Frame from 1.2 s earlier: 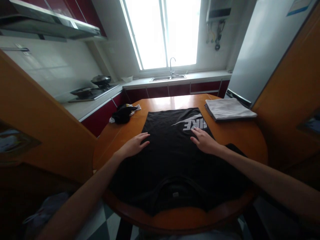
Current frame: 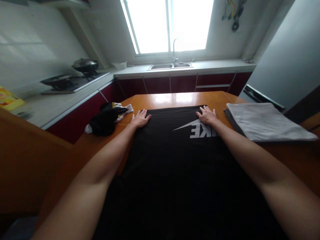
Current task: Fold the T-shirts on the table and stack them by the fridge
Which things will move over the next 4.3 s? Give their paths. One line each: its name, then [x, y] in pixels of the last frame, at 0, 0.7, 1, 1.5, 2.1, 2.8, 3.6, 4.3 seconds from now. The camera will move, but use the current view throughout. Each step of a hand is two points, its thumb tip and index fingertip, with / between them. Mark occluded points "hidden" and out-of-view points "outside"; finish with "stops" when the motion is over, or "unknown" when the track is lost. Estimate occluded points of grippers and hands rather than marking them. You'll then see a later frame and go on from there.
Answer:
black Nike T-shirt: [179, 153] [183, 163] stops
left hand: [151, 115]/[146, 111] [181, 221]/[188, 192] outside/[197, 238] outside [186, 195]/[186, 171] [167, 175]/[160, 157] [173, 182]/[168, 163] [191, 200]/[186, 173]
right hand: [196, 112]/[201, 108] [202, 201]/[188, 184] outside/[199, 215] [217, 226]/[205, 195] [210, 183]/[209, 163] [214, 185]/[212, 165] [212, 189]/[210, 170] [214, 189]/[213, 168]

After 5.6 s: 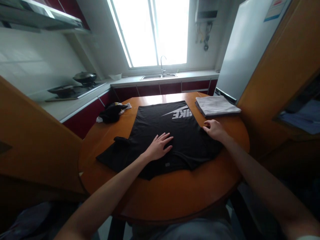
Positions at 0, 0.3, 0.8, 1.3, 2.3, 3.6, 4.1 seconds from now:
left hand: [172, 147]/[174, 139] [172, 146]/[174, 139] [172, 146]/[174, 139] [172, 147]/[174, 139] [176, 147]/[181, 142] [198, 139]/[197, 129] [203, 143]/[203, 131]
right hand: [203, 127]/[203, 124] [219, 135]/[221, 133] [220, 138]/[222, 139] [220, 137]/[221, 138] [192, 125]/[192, 126] [194, 125]/[196, 125] [196, 124]/[196, 124]

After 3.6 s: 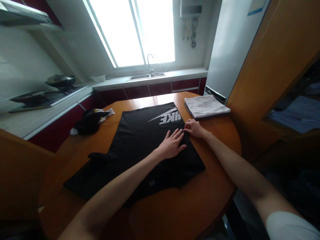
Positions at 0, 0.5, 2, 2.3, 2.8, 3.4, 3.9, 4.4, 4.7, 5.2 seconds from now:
left hand: [187, 147]/[186, 135] [193, 151]/[193, 137] [188, 151]/[192, 139] [187, 152]/[191, 141] unknown
right hand: [184, 130]/[186, 130] [185, 128]/[186, 129] [194, 145]/[189, 134] [202, 167]/[196, 149] [201, 172]/[197, 152] [196, 157]/[193, 142] [187, 139]/[184, 132] [193, 132]/[190, 124] [187, 141]/[184, 132] [185, 141]/[183, 131]

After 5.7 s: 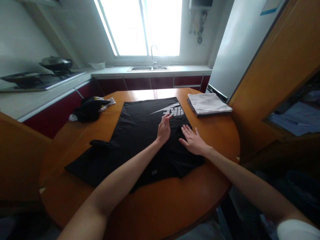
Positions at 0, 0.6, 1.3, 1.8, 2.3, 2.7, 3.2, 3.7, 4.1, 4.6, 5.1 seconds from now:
black Nike T-shirt: [153, 129] [153, 129] [153, 129] [153, 129] [153, 129] [153, 129] [155, 132] [151, 133] [149, 134] [154, 133] [153, 132]
left hand: [167, 117]/[171, 114] [184, 136]/[185, 128] [182, 132]/[184, 125] [180, 129]/[184, 123] [175, 134]/[178, 126] [120, 134]/[121, 126] [67, 168]/[63, 176] [71, 160]/[69, 162] [107, 144]/[111, 141] [111, 148]/[117, 145] [111, 146]/[117, 140]
right hand: [181, 136]/[182, 126] [185, 137]/[186, 128] [197, 128]/[196, 120] [186, 134]/[184, 127] [191, 128]/[189, 123] [191, 126]/[187, 121] [155, 117]/[151, 119] [131, 137]/[133, 142] [123, 146]/[125, 148] [131, 157]/[125, 153] [131, 150]/[128, 146]

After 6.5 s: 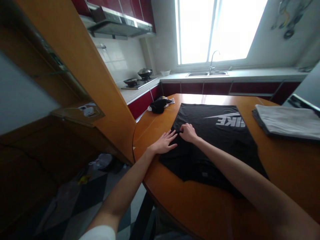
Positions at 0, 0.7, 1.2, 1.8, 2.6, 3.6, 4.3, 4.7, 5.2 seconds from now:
left hand: [178, 145]/[178, 133] [170, 131]/[172, 124] [175, 140]/[176, 133] [177, 138]/[177, 129] [188, 138]/[187, 128] [187, 137]/[185, 127] [173, 137]/[173, 129] [181, 137]/[181, 128] [184, 140]/[183, 131]
right hand: [181, 132]/[180, 131] [180, 135]/[178, 128] [178, 139]/[179, 130] [192, 152]/[191, 141] [234, 140]/[228, 137] [243, 144]/[238, 137] [249, 141]/[245, 134] [250, 141]/[246, 134] [242, 143]/[238, 135]

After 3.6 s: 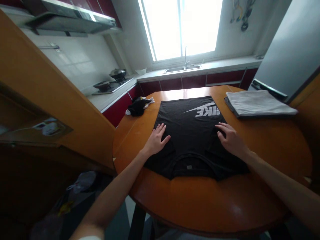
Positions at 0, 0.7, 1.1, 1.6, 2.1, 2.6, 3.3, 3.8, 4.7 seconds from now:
left hand: [169, 136]/[165, 126] [154, 139]/[154, 131] [163, 137]/[162, 128] [166, 140]/[165, 130] [167, 142]/[166, 133] [168, 141]/[165, 131] [157, 158]/[162, 150] [154, 170]/[158, 170] [159, 139]/[159, 141]
right hand: [218, 131]/[214, 125] [222, 128]/[219, 122] [223, 127]/[220, 121] [217, 130]/[214, 123] [210, 137]/[210, 127] [212, 134]/[212, 125] [227, 144]/[220, 142] [237, 173]/[232, 172] [223, 141]/[223, 144]

